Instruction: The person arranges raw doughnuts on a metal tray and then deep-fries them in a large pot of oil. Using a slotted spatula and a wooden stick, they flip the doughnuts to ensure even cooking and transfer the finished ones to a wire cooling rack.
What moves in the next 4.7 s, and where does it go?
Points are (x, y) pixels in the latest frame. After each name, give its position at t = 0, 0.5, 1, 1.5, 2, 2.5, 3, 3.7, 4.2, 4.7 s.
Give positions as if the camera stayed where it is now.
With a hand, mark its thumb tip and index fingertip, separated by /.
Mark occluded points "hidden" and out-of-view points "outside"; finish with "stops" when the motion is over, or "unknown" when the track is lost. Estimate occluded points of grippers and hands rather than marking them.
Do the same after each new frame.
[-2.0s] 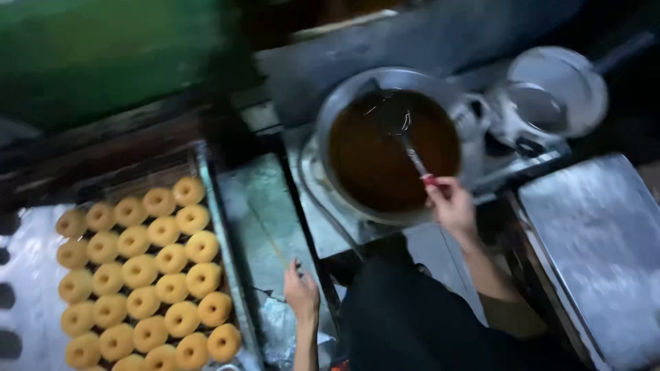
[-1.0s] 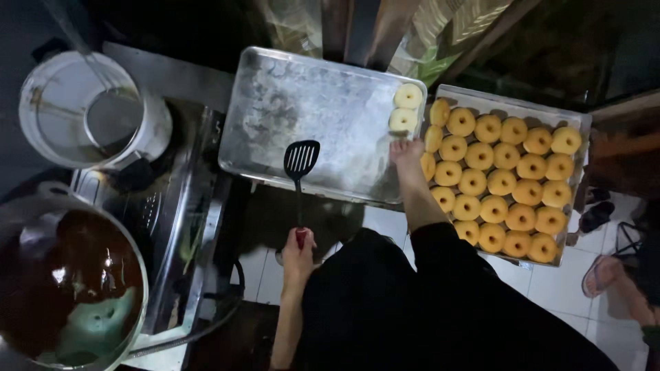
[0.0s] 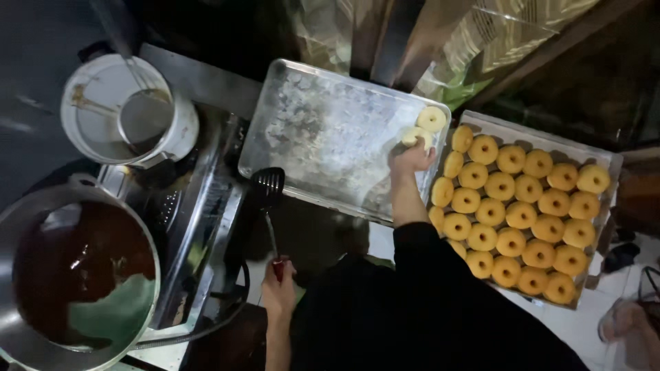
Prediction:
black slotted spatula with red handle: (270, 224) (153, 292) outside (75, 363) (232, 221) (341, 159) (349, 149) (205, 235) outside outside
pale raw doughnut: (416, 138) (290, 143) (96, 280) (91, 330) stops
pale raw doughnut: (432, 118) (432, 118) (432, 118) (432, 118) (432, 118) (432, 118) (442, 124) (257, 165) (109, 260) (34, 316)
left hand: (287, 264)/(289, 262) (187, 327)/(192, 320) outside outside (239, 264)/(235, 255) (336, 200)/(329, 190) (346, 182)/(338, 177) (233, 268)/(222, 261) outside outside
right hand: (425, 139)/(431, 145) (306, 143)/(303, 140) (94, 267)/(86, 253) (42, 284)/(32, 280) (411, 163)/(409, 162) (461, 143)/(451, 140) (445, 122)/(456, 137) (264, 152)/(268, 141) (106, 256)/(100, 245) outside/(6, 281)

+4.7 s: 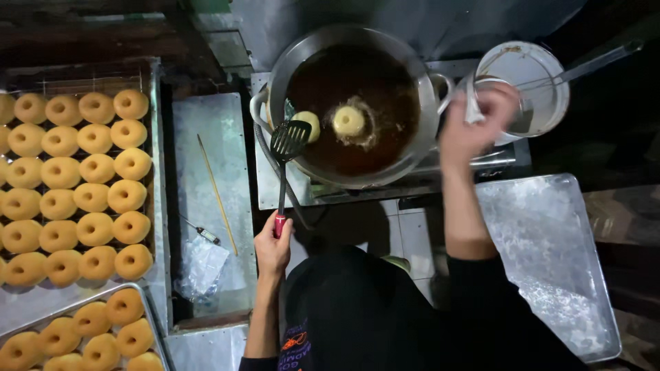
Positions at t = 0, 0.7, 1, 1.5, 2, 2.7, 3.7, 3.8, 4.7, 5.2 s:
black slotted spatula with red handle: (283, 178) (222, 182) (212, 163) (213, 172) stops
left hand: (289, 222)/(281, 211) (228, 207)/(230, 207) (233, 191)/(223, 184) (296, 246)/(294, 244) (317, 240)/(315, 239) (312, 228)/(309, 224) (433, 278)/(430, 273) (382, 286)/(378, 284) (161, 338)/(159, 328) (102, 333)/(104, 325)
right hand: (456, 91)/(472, 98) (455, 185)/(466, 178) (449, 189)/(460, 179) (326, 293)/(323, 282) (396, 359)/(405, 356) (402, 336)/(400, 336) (372, 244)/(370, 243) (373, 245)/(369, 245) (196, 187)/(188, 182) (83, 105)/(77, 104)

